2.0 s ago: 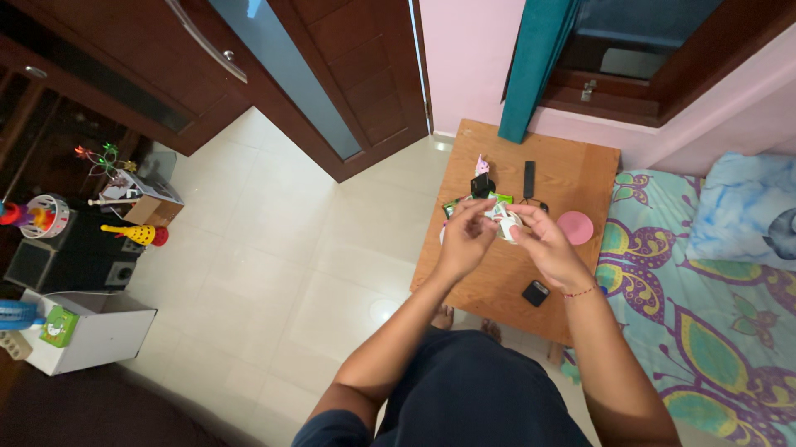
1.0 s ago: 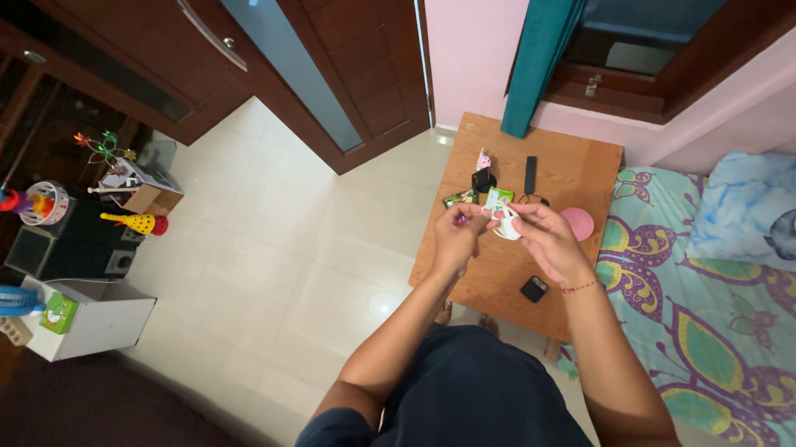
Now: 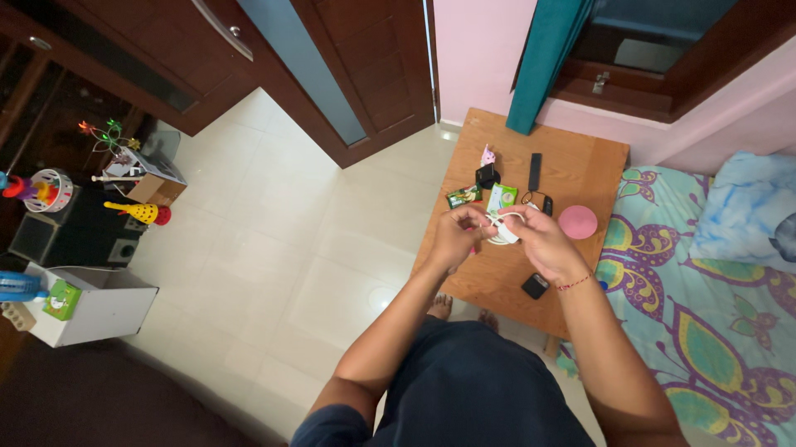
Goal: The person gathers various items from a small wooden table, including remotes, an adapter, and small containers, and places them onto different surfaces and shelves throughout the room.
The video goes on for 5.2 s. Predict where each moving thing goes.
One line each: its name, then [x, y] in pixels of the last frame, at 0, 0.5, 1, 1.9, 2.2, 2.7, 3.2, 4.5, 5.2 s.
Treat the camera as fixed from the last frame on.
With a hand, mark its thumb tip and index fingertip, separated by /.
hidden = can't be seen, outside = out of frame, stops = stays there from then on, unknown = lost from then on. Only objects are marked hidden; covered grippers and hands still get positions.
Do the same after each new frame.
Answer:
white charger with coiled white cable: [504, 230] [494, 239] [436, 255] [244, 309] [178, 320] [47, 345] outside outside outside
blue Doraemon desk fan: [19, 287] [19, 287] [19, 287] [19, 287] [19, 287] [19, 287] [19, 287] [19, 287] outside
left hand: [495, 229]/[485, 226] [486, 245]/[476, 223] [425, 257]/[424, 250] [212, 323]/[204, 319] [131, 348]/[116, 344] outside outside outside outside
right hand: [510, 219]/[501, 214] [502, 222]/[494, 223] [431, 233]/[428, 243] [189, 319]/[175, 323] [105, 336]/[101, 341] outside outside outside outside

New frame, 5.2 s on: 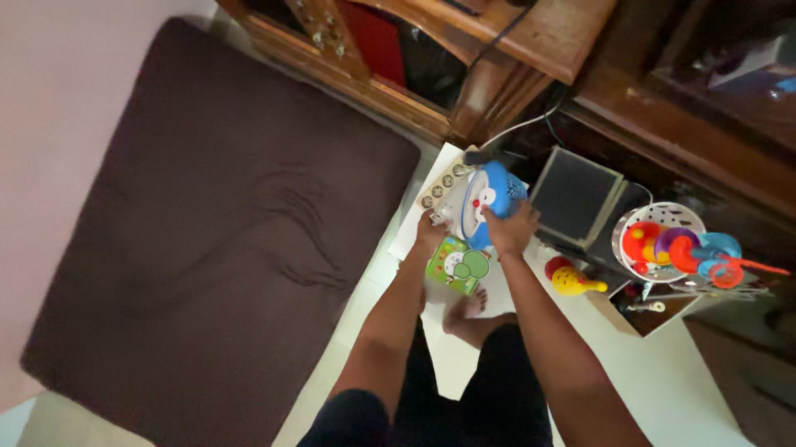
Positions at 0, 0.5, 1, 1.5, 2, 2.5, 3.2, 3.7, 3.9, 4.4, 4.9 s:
blue Doraemon desk fan: [490, 204] [494, 206] [497, 209] [496, 212] [502, 233] stops
left hand: [450, 216]/[435, 203] [441, 212]/[426, 198] [439, 223]/[428, 212] [434, 236]/[417, 218] [453, 293]/[439, 264] outside outside outside outside outside outside
right hand: [485, 210]/[521, 200] [492, 207]/[515, 207] [486, 214]/[508, 215] [485, 217]/[507, 219] [509, 282]/[534, 264] outside outside outside outside outside outside

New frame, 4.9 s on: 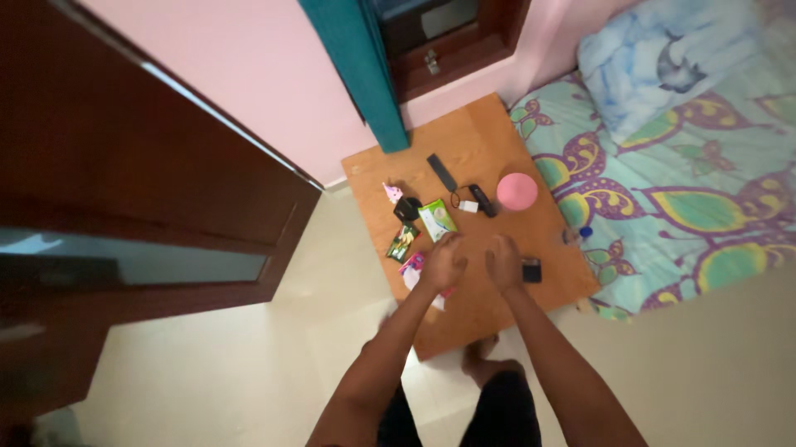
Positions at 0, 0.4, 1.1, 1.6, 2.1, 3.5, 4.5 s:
black TV remote: [483, 200] [483, 200] [508, 207] [518, 195] [523, 189] outside outside
black USB hub with attached white adapter: [451, 186] [451, 186] [457, 163] [467, 158] [429, 190] outside outside
left hand: [464, 259]/[463, 235] [467, 199]/[471, 171] [466, 178]/[469, 168] [481, 163]/[476, 150] [440, 191]/[437, 195] outside outside
right hand: [487, 247]/[495, 234] [498, 193]/[499, 182] [513, 193]/[519, 190] [522, 183]/[530, 177] [552, 150]/[524, 144] outside outside

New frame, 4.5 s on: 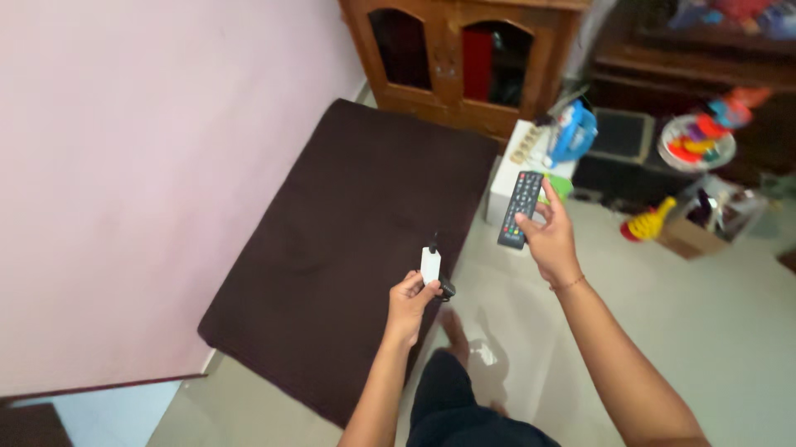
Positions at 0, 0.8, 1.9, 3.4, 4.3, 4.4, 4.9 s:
black TV remote: [521, 210] outside outside outside stops
black USB hub with attached white adapter: [432, 268] [441, 80] [447, 45] [453, 36] [504, 22] [504, 27] [529, 43]
left hand: [439, 284]/[442, 275] [448, 90]/[448, 81] [454, 56]/[454, 50] [458, 46]/[457, 43] [479, 71]/[479, 70] [479, 70]/[480, 73] [468, 108]/[472, 109]
right hand: [519, 218]/[540, 183] outside [504, 7]/outside [490, 1]/outside [499, 4]/[494, 4] [497, 8]/[492, 8] [523, 0]/outside

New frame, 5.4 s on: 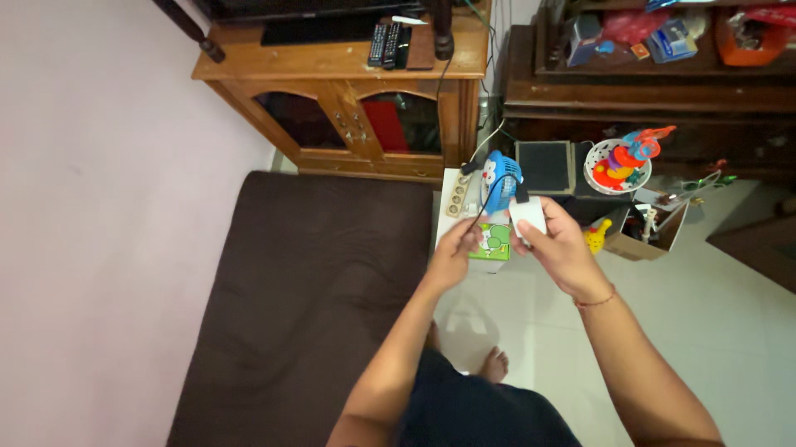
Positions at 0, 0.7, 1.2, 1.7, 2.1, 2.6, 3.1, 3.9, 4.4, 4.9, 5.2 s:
black USB hub with attached white adapter: [524, 219] [515, 250] [517, 224] [518, 235] [518, 227] [512, 249] [519, 254] [521, 192] [513, 119] [522, 67] [508, 36]
left hand: [470, 242]/[486, 219] [503, 236]/[502, 232] [502, 240]/[502, 231] [505, 247]/[501, 244] [499, 230]/[503, 225] [516, 287]/[530, 245] [487, 260]/[508, 242] [514, 218]/[495, 185] [510, 186]/[503, 140] [504, 130]/[490, 112] [492, 80]/[479, 69]
right hand: [520, 222]/[513, 209] [525, 257]/[508, 246] [515, 233]/[526, 210] [527, 244]/[524, 227] [520, 238]/[529, 216] [537, 219]/[546, 197] [547, 269]/[526, 249] [526, 243]/[520, 203] [511, 158]/[521, 156] [516, 107]/[517, 102] [494, 77]/[497, 76]

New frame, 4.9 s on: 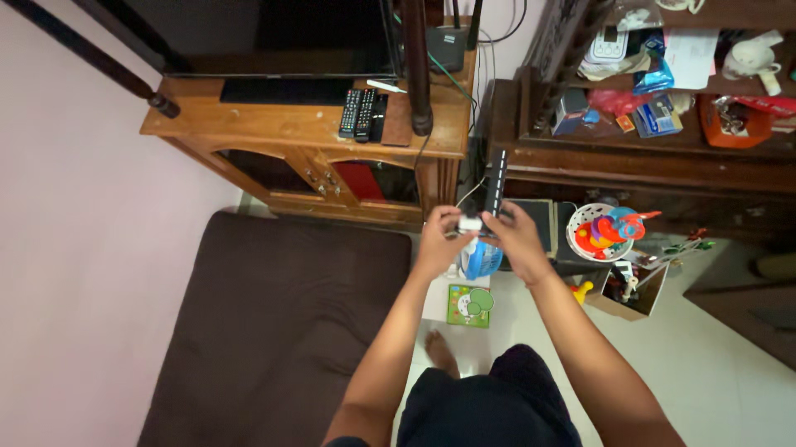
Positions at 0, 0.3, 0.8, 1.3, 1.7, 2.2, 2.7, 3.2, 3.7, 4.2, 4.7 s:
black USB hub with attached white adapter: [490, 199] [480, 139] [475, 113] [474, 108] [471, 107] [470, 112] [454, 117] [454, 117] hidden hidden hidden
left hand: [476, 235]/[461, 212] [466, 170]/[452, 158] [466, 141]/[450, 143] [458, 150]/[455, 140] [458, 148]/[459, 138] [459, 149]/[451, 135] [455, 216]/[453, 206] [523, 343]/[531, 335] outside outside outside
right hand: [488, 217]/[490, 204] [469, 161]/[473, 158] [462, 143]/[477, 137] [459, 143]/[481, 115] [463, 143]/[478, 117] [463, 140]/[477, 120] [481, 181]/[494, 160] [519, 348]/[530, 331] outside outside outside

